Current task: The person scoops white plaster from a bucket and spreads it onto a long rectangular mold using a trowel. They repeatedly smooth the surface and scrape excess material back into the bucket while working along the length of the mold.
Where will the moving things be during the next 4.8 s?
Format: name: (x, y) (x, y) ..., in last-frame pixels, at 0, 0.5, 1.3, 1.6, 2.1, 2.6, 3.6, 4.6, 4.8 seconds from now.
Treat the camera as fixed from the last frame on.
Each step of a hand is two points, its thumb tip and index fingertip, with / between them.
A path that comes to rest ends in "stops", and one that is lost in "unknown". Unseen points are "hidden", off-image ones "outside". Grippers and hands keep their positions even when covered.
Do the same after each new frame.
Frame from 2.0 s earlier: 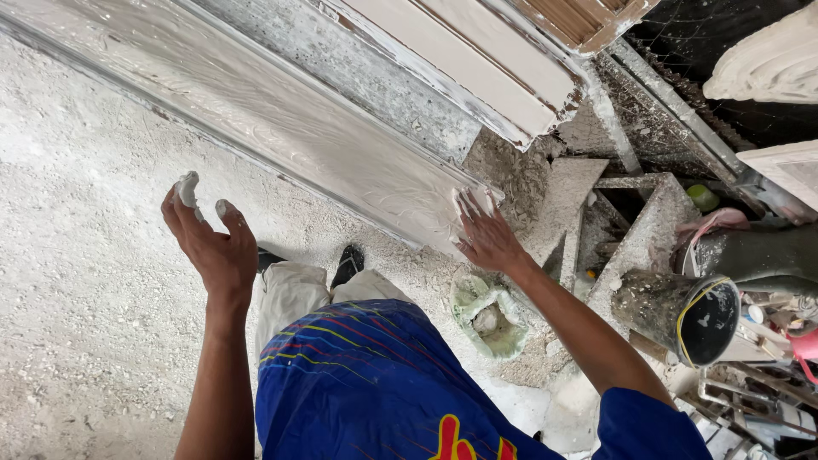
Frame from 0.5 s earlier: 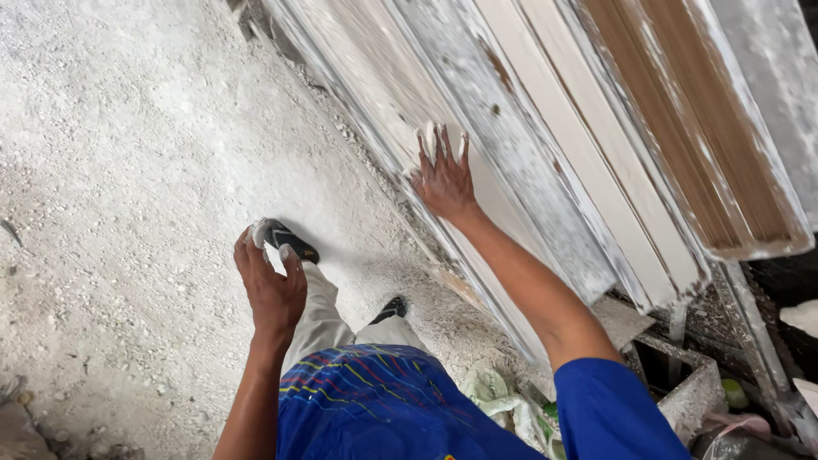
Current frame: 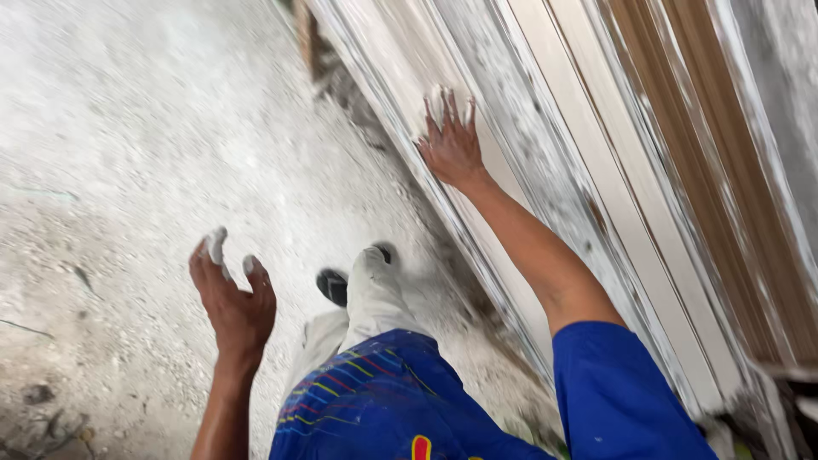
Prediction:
left hand: (249, 259)/(220, 230) (141, 114)/(99, 83) outside outside outside outside (216, 57)/(188, 16) (413, 422)/(400, 398) outside
right hand: (417, 139)/(427, 95) (310, 6)/outside outside outside outside outside (368, 57)/(377, 29) (535, 333)/(541, 309) (564, 391)/(567, 364)

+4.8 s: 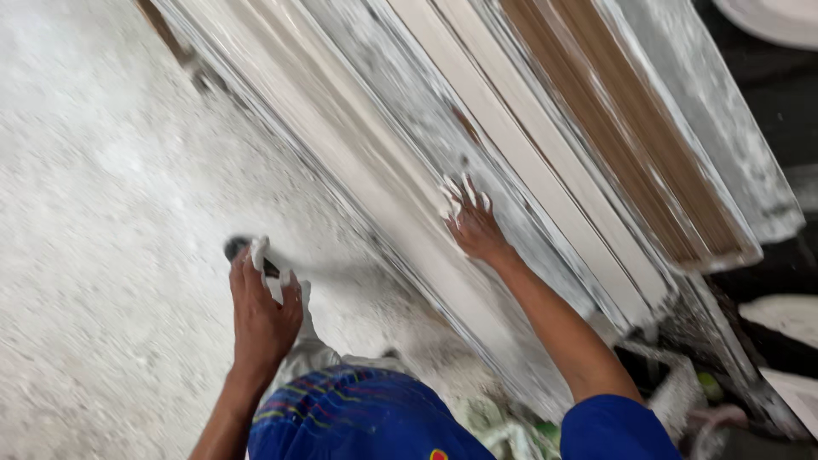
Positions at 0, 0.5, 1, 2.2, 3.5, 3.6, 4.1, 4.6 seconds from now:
left hand: (290, 274)/(261, 238) outside/(480, 435) outside (481, 425)/(462, 401) outside outside outside outside
right hand: (446, 214)/(445, 185) (563, 363)/(563, 334) (622, 424)/(635, 396) (615, 322)/(607, 318) outside outside outside outside

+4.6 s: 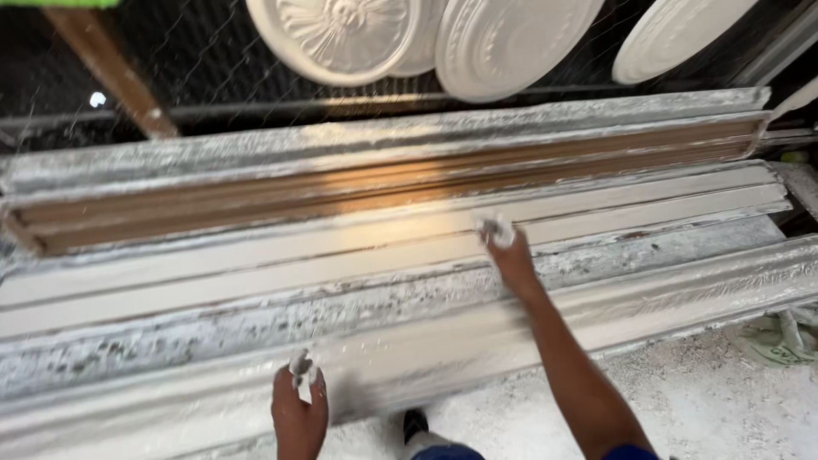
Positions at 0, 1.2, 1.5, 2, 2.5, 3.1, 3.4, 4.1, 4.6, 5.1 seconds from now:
short piece of green twine: hidden hidden outside (268, 396) outside outside outside outside outside outside
left hand: (316, 374)/(302, 358) (360, 319)/(349, 303) (370, 340)/(350, 315) (267, 421)/(236, 400) outside outside outside outside outside outside
right hand: (483, 234)/(485, 228) outside (521, 22)/outside (279, 406)/(267, 394) outside outside outside outside/(94, 426) outside/(96, 453) outside/(81, 459)

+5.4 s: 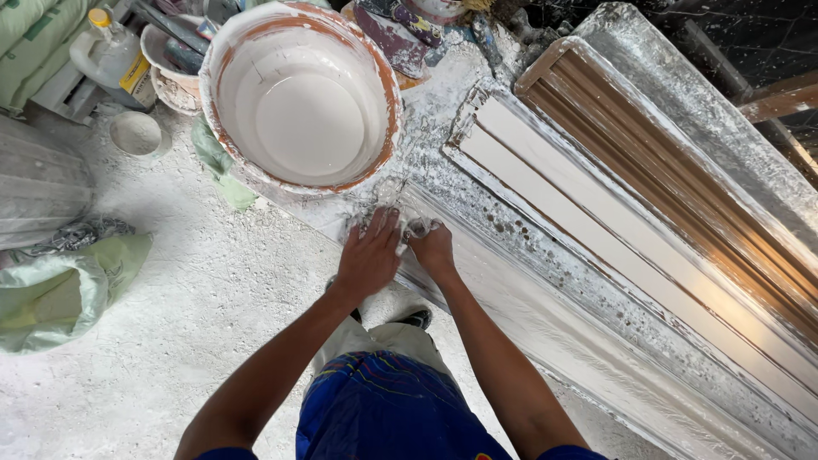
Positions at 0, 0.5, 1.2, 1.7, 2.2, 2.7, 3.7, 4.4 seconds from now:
left hand: (396, 258)/(394, 230) (393, 256)/(390, 230) (389, 254)/(386, 231) (403, 248)/(396, 228) (394, 253)/(389, 227) (387, 254)/(388, 227) (410, 265)/(398, 232) (340, 234)/(335, 226)
right hand: (406, 237)/(421, 231) (468, 281)/(471, 271) (402, 214)/(407, 202) (412, 201)/(418, 198) (401, 202)/(391, 194) (424, 234)/(431, 230) (451, 296)/(463, 263) (454, 300)/(474, 272)

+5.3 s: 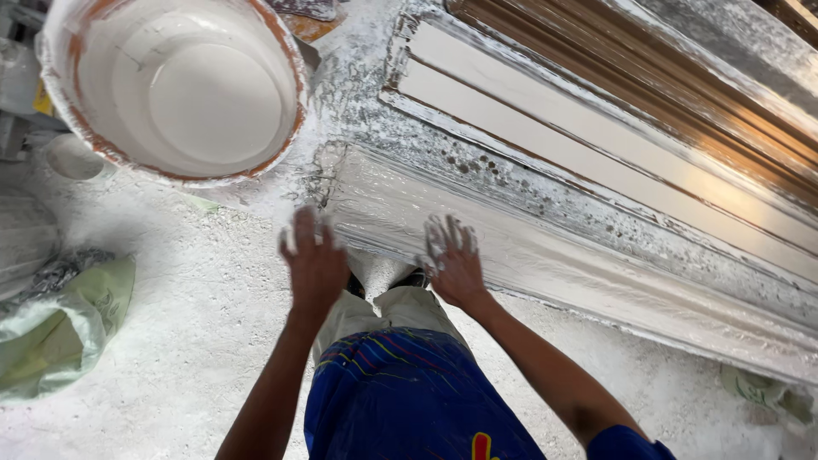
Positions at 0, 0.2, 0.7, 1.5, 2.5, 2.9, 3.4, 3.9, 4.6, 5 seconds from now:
orange plaster bucket: (175, 80) (175, 80) (175, 80) (175, 80) (175, 80) (175, 80) (175, 80) (175, 80) (140, 100) (126, 98)
left hand: (339, 243)/(321, 216) (376, 236)/(368, 204) (371, 235)/(359, 209) (349, 249)/(342, 230) (347, 217)/(340, 203) (350, 215)/(341, 191) (361, 213)/(350, 191) (312, 221)/(302, 207) (124, 100)/(99, 90) (118, 101)/(87, 80)
right hand: (416, 257)/(426, 222) (487, 271)/(503, 243) (480, 272)/(497, 238) (377, 215)/(370, 185) (384, 231)/(379, 202) (400, 236)/(395, 200) (367, 185)/(355, 164) (398, 186)/(385, 152) (279, 174)/(283, 171) (279, 184)/(284, 186)

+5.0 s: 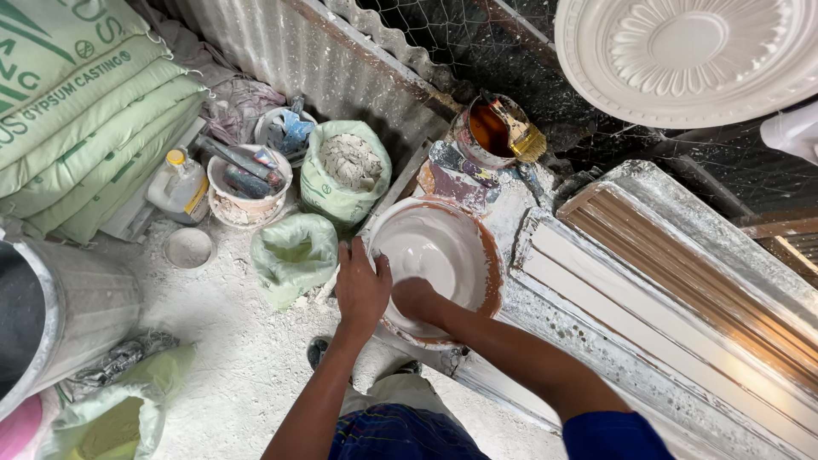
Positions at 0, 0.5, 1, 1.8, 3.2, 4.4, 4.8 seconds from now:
left hand: (382, 257)/(361, 239) (381, 257)/(361, 238) (383, 261)/(362, 243) (377, 265)/(361, 248) (352, 255)/(335, 241) (358, 258)/(340, 244) (360, 259)/(342, 245)
right hand: (406, 301)/(406, 302) (400, 293)/(400, 295) (400, 299)/(399, 299) (442, 304)/(446, 304) (405, 257)/(407, 257) (402, 288)/(400, 284) (394, 271)/(396, 271)

